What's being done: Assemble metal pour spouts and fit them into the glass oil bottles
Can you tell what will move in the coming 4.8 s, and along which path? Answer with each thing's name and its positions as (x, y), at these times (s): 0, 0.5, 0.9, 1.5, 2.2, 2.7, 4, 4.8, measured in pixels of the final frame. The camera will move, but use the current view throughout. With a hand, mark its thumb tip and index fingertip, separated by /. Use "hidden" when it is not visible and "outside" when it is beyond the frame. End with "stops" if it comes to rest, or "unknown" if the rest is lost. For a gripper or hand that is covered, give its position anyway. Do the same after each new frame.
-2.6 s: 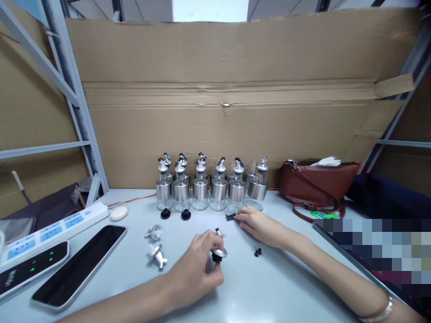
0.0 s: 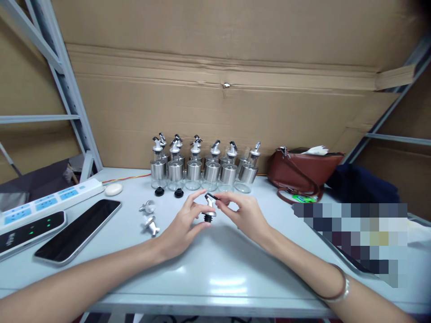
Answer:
metal pour spout with black stopper: (209, 210) (208, 209) (207, 209) (206, 216) (206, 210) (197, 213) (200, 205) (198, 170)
black spout lever cap: (211, 196) (209, 196) (209, 196) (204, 202) (204, 198) (197, 205) (198, 193) (191, 157)
glass oil bottle with steel sleeve: hidden hidden hidden hidden hidden hidden (224, 118) (209, 231)
left hand: (209, 221)/(216, 214) (205, 221)/(211, 210) (206, 221)/(210, 209) (211, 229)/(204, 203) (208, 224)/(200, 201) (203, 219)/(202, 203) (204, 215)/(204, 207) (207, 194)/(203, 163)
right hand: (219, 201)/(212, 200) (216, 204)/(211, 203) (210, 214)/(210, 202) (209, 220)/(208, 216) (208, 218)/(214, 210) (219, 200)/(210, 192) (226, 90)/(225, 100) (213, 196)/(216, 164)

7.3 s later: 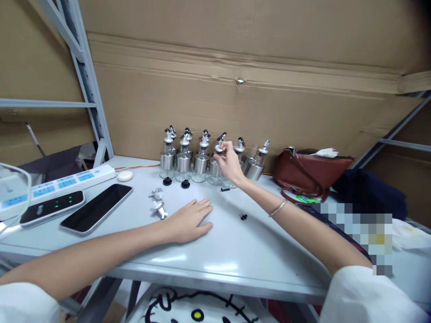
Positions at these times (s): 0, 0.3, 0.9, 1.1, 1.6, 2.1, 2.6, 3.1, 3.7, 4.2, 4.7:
metal pour spout: (160, 209) (160, 209) (173, 195) (214, 199) (219, 215) (214, 209) (211, 205) (212, 206) (211, 201) stops
small black nozzle tip: (242, 218) (242, 218) (242, 218) (242, 218) (242, 218) (228, 207) (221, 200) (221, 202) (241, 245) (255, 275) (225, 196)
left hand: (212, 225)/(214, 209) (212, 225)/(214, 209) (210, 224)/(210, 215) (216, 218)/(217, 211) (220, 219)/(219, 217) (218, 214)/(212, 208) (219, 213)/(209, 205) (218, 218)/(208, 206) (217, 212)/(212, 203) (215, 206)/(208, 199) (215, 208)/(209, 199)
right hand: (217, 155)/(221, 149) (224, 157)/(224, 147) (177, 192)/(171, 194) (212, 193)/(209, 192) (225, 206)/(225, 207) (231, 211)/(230, 209) (223, 202)/(223, 201) (223, 204)/(223, 201) (219, 202)/(211, 195) (259, 299)/(248, 270) (226, 198)/(222, 196)

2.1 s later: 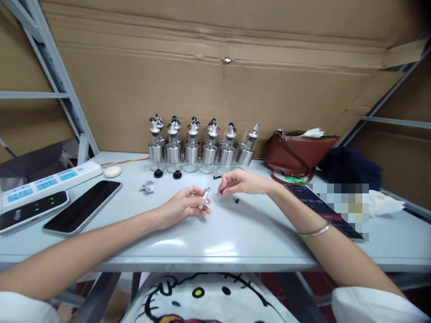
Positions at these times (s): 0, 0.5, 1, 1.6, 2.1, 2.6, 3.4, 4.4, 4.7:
metal pour spout: (205, 196) (202, 194) (203, 194) (202, 190) (198, 188) (200, 188) (202, 191) (213, 164) (212, 167)
small black nozzle tip: (220, 194) (212, 188) (212, 189) (232, 228) (246, 253) (216, 183) (211, 188) (224, 167) (223, 169)
left hand: (208, 202)/(203, 196) (209, 201)/(201, 193) (209, 205)/(200, 195) (207, 199)/(203, 191) (205, 194)/(200, 188) (206, 196)/(200, 188) (206, 200)/(202, 189) (173, 176)/(174, 176) (174, 181)/(176, 180)
right hand: (222, 197)/(221, 196) (213, 189)/(214, 189) (214, 191)/(214, 189) (209, 190)/(202, 183) (249, 275)/(239, 250) (217, 185)/(213, 183) (212, 193)/(203, 185) (223, 172)/(223, 165) (220, 175)/(222, 168)

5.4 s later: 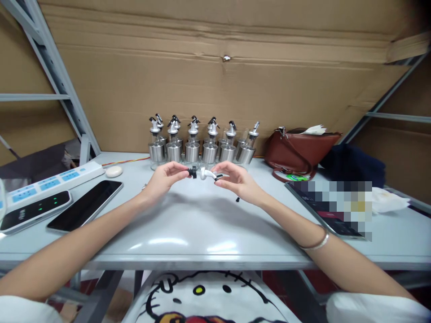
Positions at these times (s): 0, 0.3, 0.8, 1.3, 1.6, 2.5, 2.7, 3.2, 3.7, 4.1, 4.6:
metal pour spout: (205, 173) (205, 175) (203, 181) (203, 182) (204, 183) (211, 190) (210, 189) (207, 184) (207, 182) (206, 184) (205, 188)
small black nozzle tip: (217, 179) (216, 181) (214, 186) (214, 186) (215, 187) (207, 178) hidden hidden hidden hidden hidden
black rubber stopper: (193, 172) (194, 175) (194, 180) (194, 180) (194, 182) (215, 199) (210, 198) (207, 190) (206, 187) (206, 189) (205, 193)
left hand: (192, 173)/(187, 171) (192, 177)/(186, 177) (193, 182)/(186, 181) (192, 182)/(186, 181) (192, 184)/(185, 182) (213, 202)/(203, 205) (212, 202)/(205, 192) (207, 187)/(198, 190) (209, 195)/(205, 185) (208, 195)/(204, 186) (207, 202)/(203, 190)
right hand: (215, 182)/(215, 174) (216, 184)/(215, 175) (214, 191)/(211, 181) (215, 192)/(211, 181) (215, 194)/(211, 182) (210, 179)/(207, 183) (213, 182)/(209, 182) (208, 186)/(204, 185) (206, 190)/(207, 184) (207, 196)/(206, 185) (209, 202)/(208, 190)

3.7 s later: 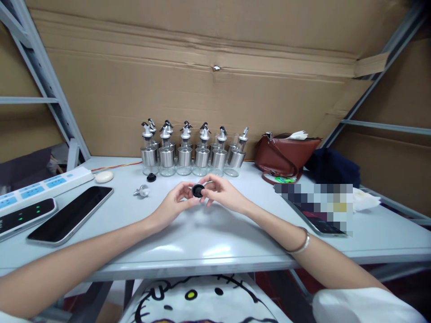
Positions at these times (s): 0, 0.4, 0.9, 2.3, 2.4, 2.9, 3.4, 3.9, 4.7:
metal pour spout: (199, 187) (198, 188) (197, 192) (193, 189) (193, 188) (195, 187) (195, 189) (194, 191) (198, 198)
black rubber stopper: (198, 191) (197, 193) (197, 197) (193, 195) (193, 195) (195, 193) (195, 199) (194, 201) (198, 207)
black spout lever cap: hidden hidden hidden hidden hidden hidden (210, 180) (210, 194) (200, 184)
left hand: (201, 199)/(198, 189) (199, 199)/(196, 190) (199, 206)/(195, 195) (192, 201)/(184, 187) (194, 202)/(185, 188) (196, 199)/(197, 188) (196, 205)/(204, 194) (195, 206)/(206, 196) (198, 211)/(210, 204)
right hand: (198, 194)/(199, 188) (199, 200)/(198, 190) (201, 206)/(200, 194) (199, 201)/(201, 196) (199, 202)/(202, 198) (203, 196)/(198, 190) (219, 184)/(210, 184) (216, 194)/(210, 196) (203, 186)/(204, 188)

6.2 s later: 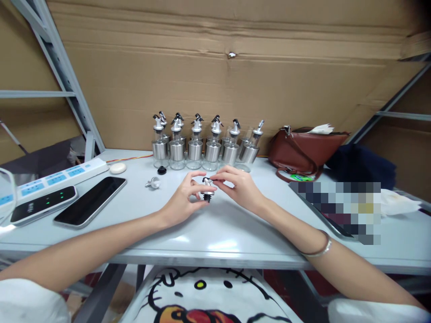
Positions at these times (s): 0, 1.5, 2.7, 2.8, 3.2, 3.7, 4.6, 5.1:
left hand: (206, 202)/(216, 191) (208, 203)/(200, 180) (208, 203)/(203, 175) stops
right hand: (215, 180)/(209, 181) (212, 187)/(212, 185) (208, 196)/(214, 193) (208, 196)/(215, 193) (209, 193)/(214, 196) (211, 192)/(212, 190) (211, 192)/(210, 191) (211, 191)/(210, 185)

